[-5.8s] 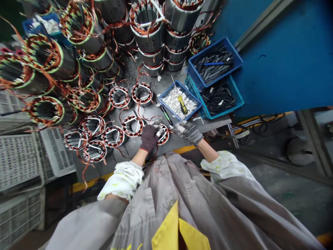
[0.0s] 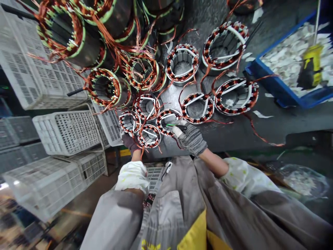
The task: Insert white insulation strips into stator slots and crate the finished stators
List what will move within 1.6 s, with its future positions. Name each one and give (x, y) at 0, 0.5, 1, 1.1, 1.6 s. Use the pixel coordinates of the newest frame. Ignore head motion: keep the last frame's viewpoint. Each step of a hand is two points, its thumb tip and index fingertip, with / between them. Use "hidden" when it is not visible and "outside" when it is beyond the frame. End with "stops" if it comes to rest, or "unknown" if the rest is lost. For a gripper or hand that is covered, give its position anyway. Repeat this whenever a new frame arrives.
green and black marker pen: (174, 126) (163, 118) (154, 111) (156, 110) (134, 124)

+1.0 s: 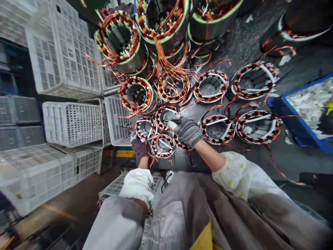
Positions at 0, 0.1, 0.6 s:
green and black marker pen: (174, 122) (176, 121) (153, 131)
right hand: (168, 123)/(168, 121) (168, 123)/(168, 121) (144, 132)/(145, 130)

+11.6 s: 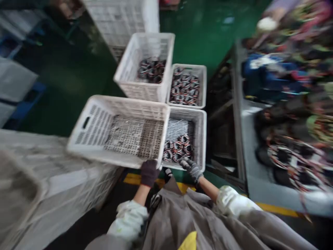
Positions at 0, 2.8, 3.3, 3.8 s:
white slotted plastic crate: (124, 133) (117, 127) (158, 123) (217, 116)
left hand: (156, 170)/(154, 166) (142, 140)/(142, 142) unknown
right hand: (179, 161)/(177, 162) (157, 118)/(160, 113) unknown

